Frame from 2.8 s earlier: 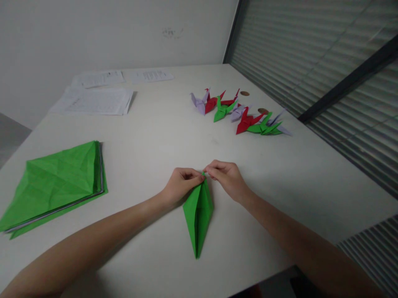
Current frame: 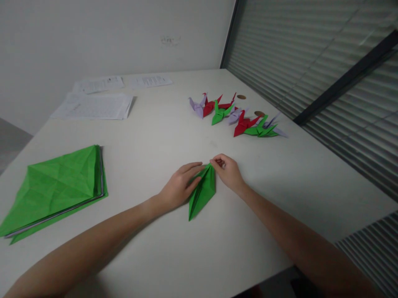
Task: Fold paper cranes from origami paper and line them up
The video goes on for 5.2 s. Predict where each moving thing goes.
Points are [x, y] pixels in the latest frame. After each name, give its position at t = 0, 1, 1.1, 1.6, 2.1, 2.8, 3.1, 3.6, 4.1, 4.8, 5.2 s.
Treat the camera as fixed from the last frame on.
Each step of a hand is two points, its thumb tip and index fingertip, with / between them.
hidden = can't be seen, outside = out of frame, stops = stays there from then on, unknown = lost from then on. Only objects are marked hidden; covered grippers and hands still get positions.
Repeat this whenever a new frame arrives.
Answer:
left hand: [202, 179]/[208, 169] [209, 202]/[210, 190] [210, 203]/[209, 190] [210, 204]/[210, 191] stops
right hand: [211, 160]/[212, 164] [209, 171]/[209, 162] [209, 171]/[209, 162] [208, 171]/[209, 162] [211, 172]/[209, 164] [212, 178]/[211, 174] stops

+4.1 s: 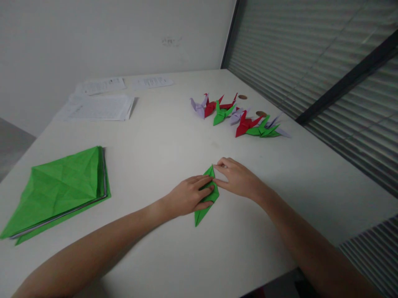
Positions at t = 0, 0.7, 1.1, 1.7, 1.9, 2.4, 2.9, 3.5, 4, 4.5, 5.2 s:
green folded origami paper: [206, 195] [206, 194] [206, 194] [206, 195] [206, 195] [206, 195] [206, 195] [206, 196] [206, 196] [199, 178] [197, 178]
left hand: [214, 205]/[214, 191] [213, 204]/[215, 190] [213, 205]/[215, 190] [213, 205]/[216, 190] [213, 205]/[216, 190] [213, 206]/[215, 190] [213, 206]/[218, 189] [213, 206]/[219, 190] [211, 207]/[220, 192] [202, 184]/[201, 170] [201, 184]/[209, 179]
right hand: [214, 179]/[215, 174] [215, 179]/[215, 175] [215, 179]/[215, 175] [215, 180]/[214, 171] [216, 177]/[215, 167] [217, 175]/[213, 168] [222, 174]/[212, 175] [223, 177]/[214, 176] [221, 174]/[214, 174] [213, 175]/[206, 172] [221, 187]/[217, 190]

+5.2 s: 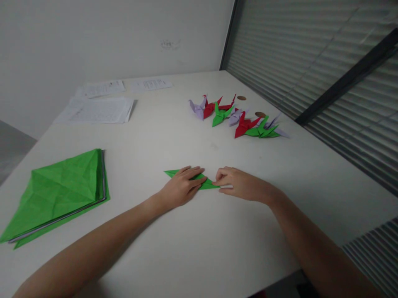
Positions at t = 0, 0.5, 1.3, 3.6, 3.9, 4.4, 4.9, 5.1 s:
green folded origami paper: [196, 180] [196, 180] [197, 176] [205, 177] [206, 178] [205, 178] stops
left hand: [200, 186]/[208, 180] [201, 185]/[207, 181] [195, 180]/[202, 167] outside/[221, 297] [200, 183]/[206, 172] [204, 193]/[201, 188] [190, 185]/[192, 186] [194, 187]/[191, 187]
right hand: [220, 189]/[216, 191] [210, 187]/[217, 185] [207, 189]/[205, 180] [210, 177]/[212, 173] [209, 177]/[213, 175] [206, 180]/[205, 176] [214, 184]/[217, 181] [213, 188]/[214, 183]

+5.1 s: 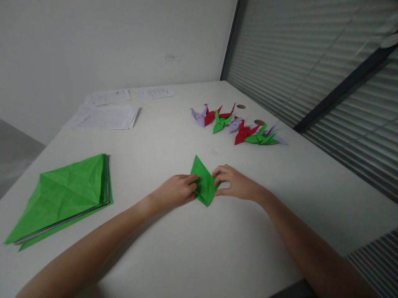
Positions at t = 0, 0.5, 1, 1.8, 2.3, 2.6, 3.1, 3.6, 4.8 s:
green folded origami paper: [203, 183] [203, 183] [204, 183] [204, 188] [202, 190] [202, 190] [204, 197] [205, 182] [208, 185]
left hand: [195, 193]/[192, 192] [197, 190]/[200, 185] [195, 186]/[196, 184] [193, 186]/[196, 185] [191, 187]/[194, 187] [194, 188]/[198, 184] [193, 189]/[197, 188] [210, 205]/[203, 196] [205, 203]/[205, 202]
right hand: [214, 193]/[214, 189] [211, 190]/[211, 188] [212, 191]/[208, 184] [209, 183]/[207, 183] [213, 188]/[205, 188] [209, 186]/[202, 182] [210, 189]/[209, 189] [211, 186]/[210, 160] [216, 179]/[218, 179]

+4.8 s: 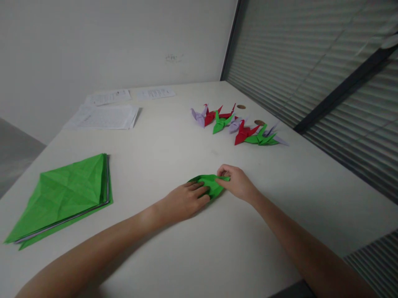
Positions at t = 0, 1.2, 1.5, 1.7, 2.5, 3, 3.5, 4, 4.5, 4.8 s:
green folded origami paper: [208, 185] [204, 188] [201, 190] [200, 191] [198, 184] [201, 186] [200, 185] [200, 183] [199, 188] [200, 190]
left hand: [205, 203]/[205, 202] [199, 184]/[203, 170] [197, 167]/[205, 175] [201, 177]/[203, 175] [197, 173]/[197, 174] [199, 175]/[199, 176] [198, 174]/[198, 174] [197, 173]/[198, 174] [201, 177]/[198, 179] [201, 178]/[199, 180]
right hand: [216, 179]/[218, 179] [211, 176]/[211, 176] [209, 178]/[202, 176] [212, 177]/[202, 173] [212, 175]/[208, 169] [214, 173]/[213, 171] [218, 171]/[217, 171] [220, 167]/[218, 168] [218, 171]/[216, 172] [217, 173]/[215, 172]

